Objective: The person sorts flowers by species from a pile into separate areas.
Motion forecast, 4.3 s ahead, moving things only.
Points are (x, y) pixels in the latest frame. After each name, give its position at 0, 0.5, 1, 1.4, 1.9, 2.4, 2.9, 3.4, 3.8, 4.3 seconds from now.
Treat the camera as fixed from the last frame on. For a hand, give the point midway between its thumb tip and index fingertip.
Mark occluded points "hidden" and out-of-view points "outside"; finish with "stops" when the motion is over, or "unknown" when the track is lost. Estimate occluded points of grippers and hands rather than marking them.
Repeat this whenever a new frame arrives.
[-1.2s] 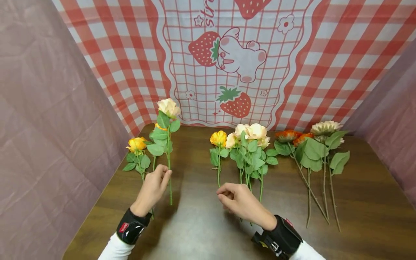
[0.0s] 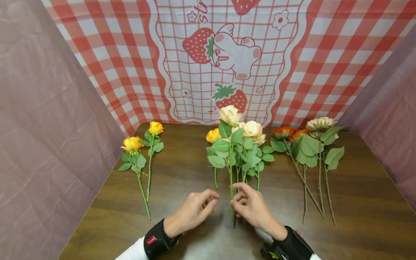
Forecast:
cream rose: (231, 150) (244, 152) stops
small yellow rose: (152, 152) (152, 152) (152, 152) (152, 152) (151, 151) (160, 143) (196, 145) (212, 153) (216, 156) (217, 158)
left hand: (222, 200) (217, 202) (213, 206) (196, 197) (152, 181) (165, 178) (206, 191) (215, 198) (208, 198) (201, 200)
right hand: (234, 194) (250, 185) (250, 185) (250, 190) (236, 204) (231, 201) (210, 194) (217, 198) (220, 191) (223, 191)

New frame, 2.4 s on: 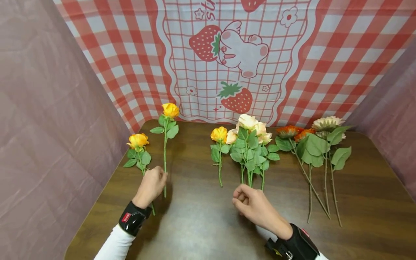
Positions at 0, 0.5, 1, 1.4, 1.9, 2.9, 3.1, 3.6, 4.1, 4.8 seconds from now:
small yellow rose: (166, 140) (202, 142) (218, 151) (221, 154) stops
large yellow rose: (142, 168) (142, 168) (142, 168) (142, 168) (142, 168) (145, 166) (155, 161) (200, 160) (213, 159) (222, 158)
left hand: (170, 175) (211, 189) (220, 196) (213, 195) (206, 197) (150, 181) (162, 177) (206, 185) (214, 187) (210, 192)
right hand: (236, 199) (215, 192) (222, 196) (224, 189) (227, 189) (222, 208) (219, 207) (208, 210) (216, 207) (226, 192)

